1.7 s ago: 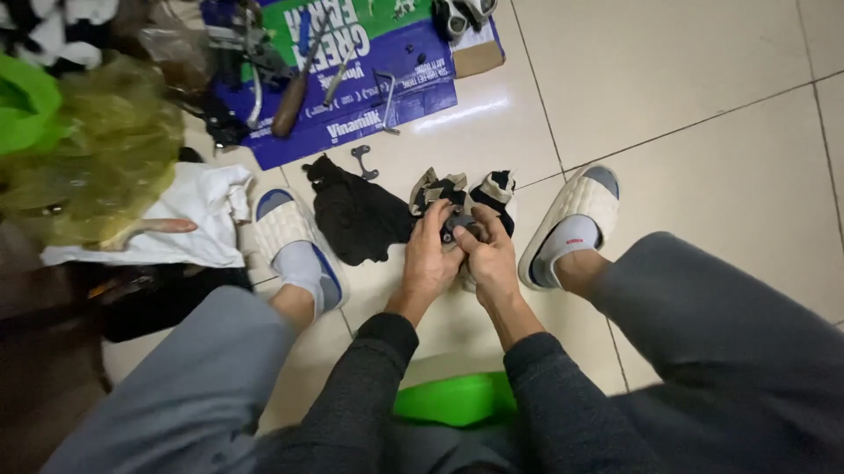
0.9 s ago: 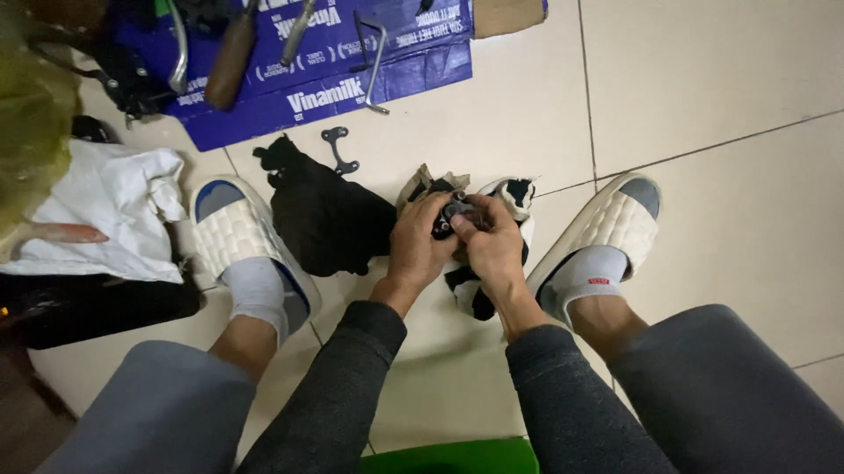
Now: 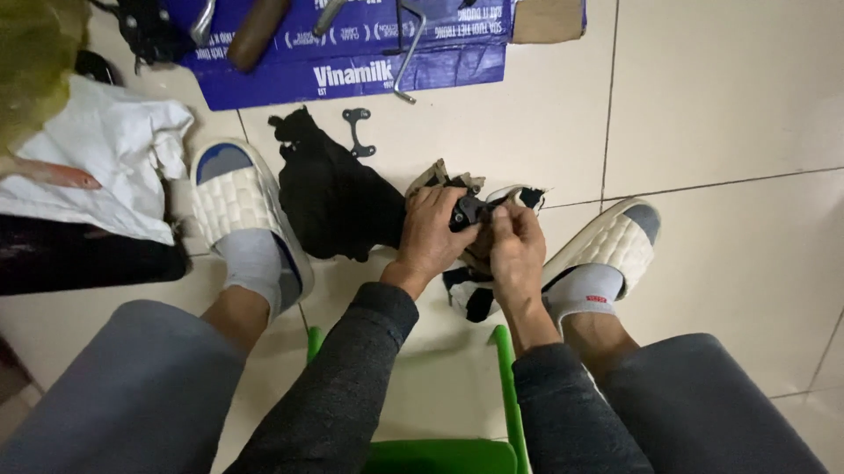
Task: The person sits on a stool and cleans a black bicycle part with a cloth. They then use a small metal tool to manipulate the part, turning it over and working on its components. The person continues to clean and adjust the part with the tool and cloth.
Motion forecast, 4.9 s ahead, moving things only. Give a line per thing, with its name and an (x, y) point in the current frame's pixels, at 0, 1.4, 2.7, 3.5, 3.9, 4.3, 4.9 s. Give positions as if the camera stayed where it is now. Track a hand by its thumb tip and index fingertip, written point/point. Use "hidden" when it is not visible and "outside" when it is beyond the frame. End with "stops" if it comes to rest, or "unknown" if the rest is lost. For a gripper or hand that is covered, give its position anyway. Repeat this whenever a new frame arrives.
left hand: (475, 223)/(466, 193) (478, 231)/(472, 197) (477, 234)/(472, 200) (482, 232)/(470, 204) (474, 243)/(473, 201) (474, 231)/(473, 202) (478, 229)/(470, 196)
right hand: (500, 210)/(495, 211) (480, 217)/(478, 219) (480, 220)/(484, 214) (483, 218)/(487, 215) (478, 216)/(483, 215) (477, 207)/(485, 209) (491, 207)/(496, 205)

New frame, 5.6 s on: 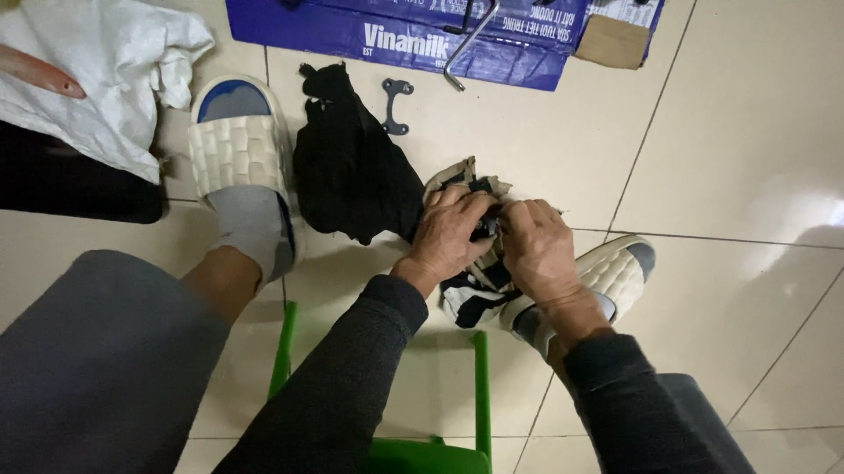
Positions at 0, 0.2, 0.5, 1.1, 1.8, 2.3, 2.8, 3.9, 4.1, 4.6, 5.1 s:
black bicycle brake caliper: (487, 221) (487, 223) (487, 223) (520, 213) hidden hidden hidden hidden hidden hidden hidden
left hand: (491, 235)/(490, 206) (491, 240)/(494, 206) (495, 236)/(499, 201) (574, 239)/(528, 192) unknown
right hand: (509, 222)/(507, 221) (504, 228)/(509, 225) (500, 226)/(508, 227) (605, 255)/(614, 211) unknown

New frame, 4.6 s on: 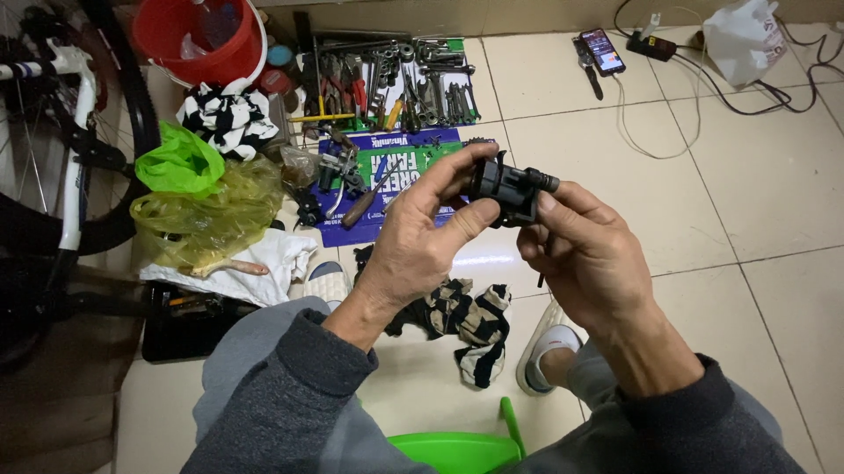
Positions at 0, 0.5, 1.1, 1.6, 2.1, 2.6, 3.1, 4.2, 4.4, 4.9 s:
black bicycle brake caliper: (509, 190) (505, 190) (508, 197) (509, 199) (509, 199) (449, 162) (456, 168) (508, 193) (518, 188) (514, 197)
left hand: (495, 206)/(493, 145) (487, 198)/(490, 153) (496, 205)/(481, 176) (503, 208)/(488, 171) (501, 210)/(488, 169) (436, 175)/(433, 134) (460, 191)/(441, 146) (511, 243)/(479, 151) (483, 206)/(483, 150) (441, 180)/(478, 148)
right hand: (544, 198)/(527, 186) (534, 197)/(523, 189) (538, 190)/(518, 193) (545, 191)/(522, 203) (548, 188)/(521, 199) (520, 206)/(503, 208) (497, 221)/(485, 214) (536, 195)/(534, 215) (550, 182)/(511, 195) (541, 193)/(512, 199)

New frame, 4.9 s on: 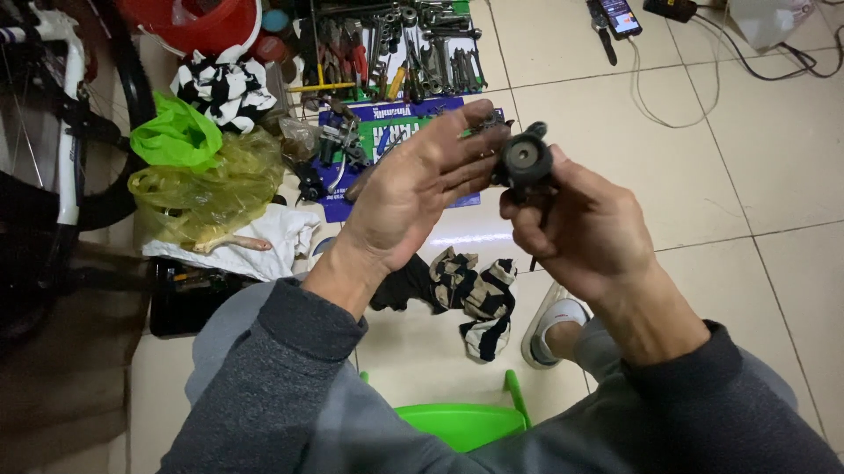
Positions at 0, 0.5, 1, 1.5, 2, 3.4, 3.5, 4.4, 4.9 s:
black bicycle brake caliper: (525, 161) (510, 175) (507, 173) (480, 167) (387, 153) (322, 152) (329, 159) (361, 147) (404, 156)
dark metal hex key: (542, 230) (531, 240) (528, 244) (514, 248) hidden hidden hidden (461, 154) (475, 166)
left hand: (447, 140)/(487, 107) (487, 160)/(508, 138) (484, 159)/(512, 139) (455, 157)/(473, 146) (372, 138)/(372, 115) (310, 145)/(319, 130) (305, 139)/(326, 132) (342, 114)/(353, 97) (396, 120)/(407, 101)
right hand: (555, 157)/(523, 165) (536, 162)/(500, 183) (530, 181)/(495, 197) (508, 182)/(472, 205) (472, 256)/(471, 255) (452, 282)/(465, 260) (453, 279)/(456, 274) (487, 155)/(507, 143) (504, 175)/(523, 169)

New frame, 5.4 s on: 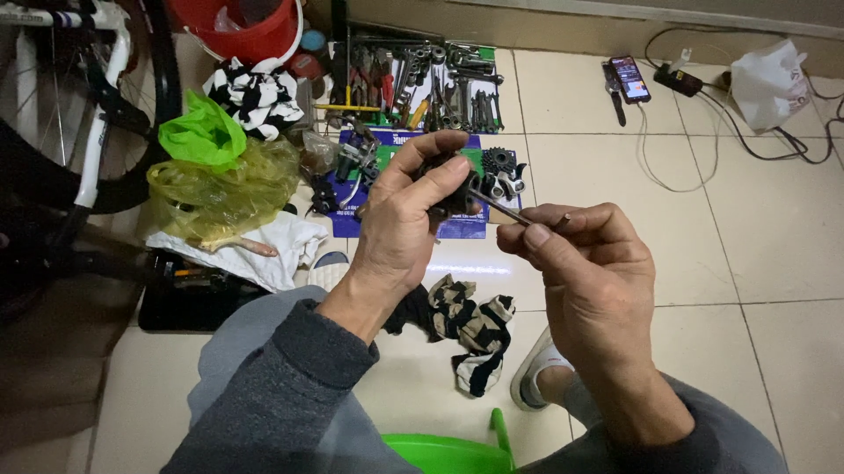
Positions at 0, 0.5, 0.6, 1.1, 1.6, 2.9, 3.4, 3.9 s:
black bicycle brake caliper: (448, 187) (462, 203) (463, 203) (466, 216) (475, 209) (500, 234) (496, 228) (498, 237)
dark metal hex key: (517, 217) (533, 231) (534, 233) (508, 241) (518, 240) (530, 257) stops
left hand: (461, 163)/(465, 139) (481, 187)/(495, 175) (483, 188)/(495, 175) (487, 191)/(496, 187) (471, 170)/(495, 151) (507, 188)/(525, 188) (498, 183)/(518, 176) (507, 191)/(524, 191)
right hand: (536, 233)/(558, 229) (543, 238)/(537, 228) (539, 236)/(530, 231) (523, 255)/(525, 241) (546, 283)/(524, 239) (537, 266)/(533, 266) (526, 259)/(515, 255) (530, 263)/(520, 258)

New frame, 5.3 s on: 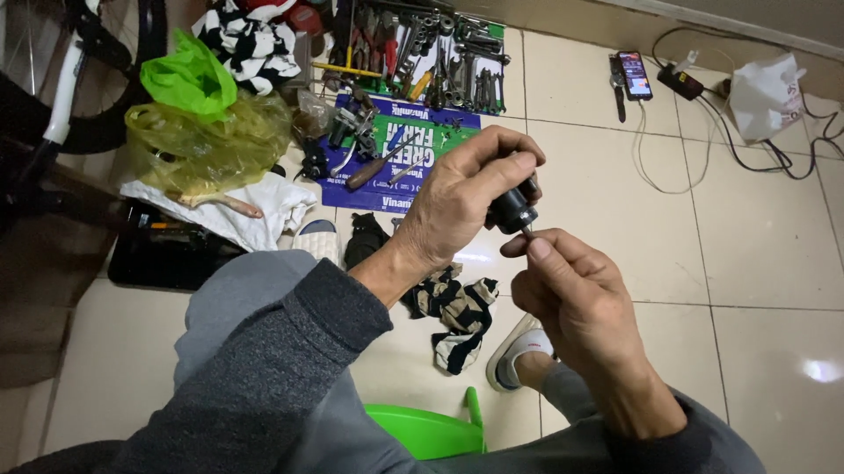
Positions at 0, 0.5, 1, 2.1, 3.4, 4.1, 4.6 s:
black bicycle brake caliper: (510, 204) (526, 212) (512, 209) (538, 217) (521, 216) stops
dark metal hex key: (530, 236) (537, 243) (529, 233) (575, 229) (557, 241) stops
left hand: (534, 155)/(546, 153) (549, 167)/(564, 167) (532, 159)/(541, 164) (545, 172)/(555, 180) (525, 153)/(526, 206) (530, 161)/(521, 203) (532, 166)/(525, 206)
right hand: (537, 246)/(506, 246) (548, 247)/(515, 254) (529, 243)/(527, 234) (544, 224)/(561, 192) (510, 262)/(539, 204) (524, 249)/(539, 218) (518, 249)/(538, 214)

